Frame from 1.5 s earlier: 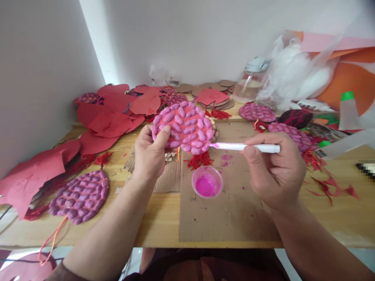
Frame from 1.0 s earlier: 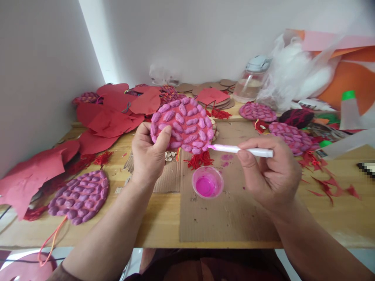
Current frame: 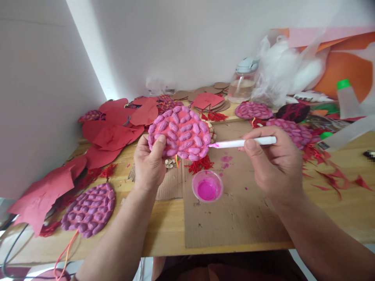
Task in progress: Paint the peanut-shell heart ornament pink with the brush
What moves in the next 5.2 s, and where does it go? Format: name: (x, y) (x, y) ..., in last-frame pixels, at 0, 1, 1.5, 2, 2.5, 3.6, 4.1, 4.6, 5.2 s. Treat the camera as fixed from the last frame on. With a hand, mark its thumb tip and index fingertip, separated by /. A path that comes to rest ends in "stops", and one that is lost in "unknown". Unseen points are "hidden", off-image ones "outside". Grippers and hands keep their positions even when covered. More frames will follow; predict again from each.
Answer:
white brush pen with pink tip: (243, 143) (237, 151) (239, 144) (243, 144) (243, 143) (241, 149) (223, 167) (210, 180) (238, 153)
right hand: (247, 141)/(245, 141) (234, 157)/(235, 150) (243, 143)/(242, 141) (246, 142)/(246, 141) (248, 142)/(247, 141) (244, 149)/(244, 145) (222, 169)/(222, 168) (208, 183)/(210, 184) (244, 151)/(238, 149)

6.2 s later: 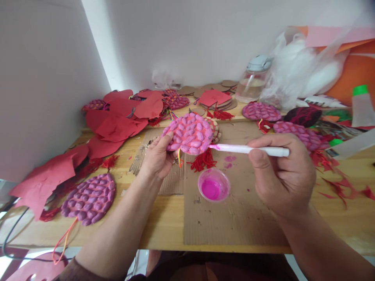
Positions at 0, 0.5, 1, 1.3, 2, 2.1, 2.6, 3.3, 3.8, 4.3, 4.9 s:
white brush pen with pink tip: (249, 149) (248, 151) (249, 150) (246, 150) (246, 153) (248, 152) (250, 151) (250, 149) (254, 148) (257, 146) (243, 134)
left hand: (176, 130)/(170, 138) (174, 132)/(171, 137) (175, 133)/(172, 139) (176, 133)/(172, 138) (174, 135)/(176, 134) (174, 135)/(176, 134) (174, 135)/(177, 134) (175, 136)/(175, 135) (174, 137)/(177, 134) (177, 134)/(173, 139) (170, 128)/(166, 134)
right hand: (250, 152)/(250, 146) (249, 154)/(251, 147) (250, 153)/(253, 145) (249, 154)/(250, 145) (250, 155)/(251, 150) (251, 154)/(252, 149) (251, 153)/(253, 148) (252, 153)/(254, 146) (254, 152)/(257, 145) (259, 149)/(260, 143) (243, 136)/(243, 137)

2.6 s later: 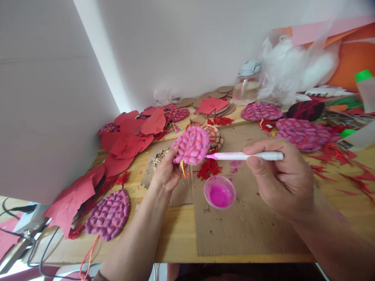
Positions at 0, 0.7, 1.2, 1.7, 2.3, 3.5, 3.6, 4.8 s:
pink peanut-shell heart ornament: (192, 145) (192, 146) (192, 147) (193, 147) (187, 142) (161, 152) (162, 157) (129, 235)
white brush pen with pink tip: (245, 156) (246, 154) (249, 153) (252, 150) (243, 138) (235, 135) stops
left hand: (178, 147)/(180, 145) (178, 147)/(179, 147) (178, 148)/(180, 146) (180, 145)/(177, 151) (173, 141)/(171, 147) (154, 162)/(152, 161) (155, 167)/(154, 167) (107, 247)/(107, 247)
right hand: (247, 158)/(247, 154) (248, 157)/(249, 151) (251, 156)/(251, 150) (255, 153)/(255, 147) (243, 140)/(244, 141) (242, 133)/(232, 135) (241, 133)/(232, 137) (239, 142)/(237, 138)

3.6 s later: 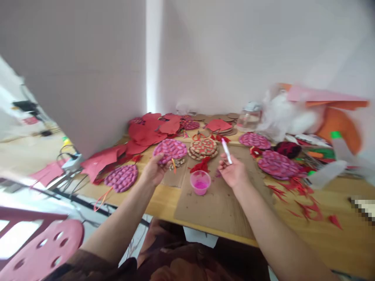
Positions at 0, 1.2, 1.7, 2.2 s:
pink peanut-shell heart ornament: (171, 150) (134, 192) (106, 170) (118, 133)
left hand: (163, 155)/(163, 154) (120, 192)/(119, 193) (96, 175)/(94, 176) (116, 140)/(115, 140)
right hand: (231, 151)/(225, 152) (228, 157)/(227, 153) stops

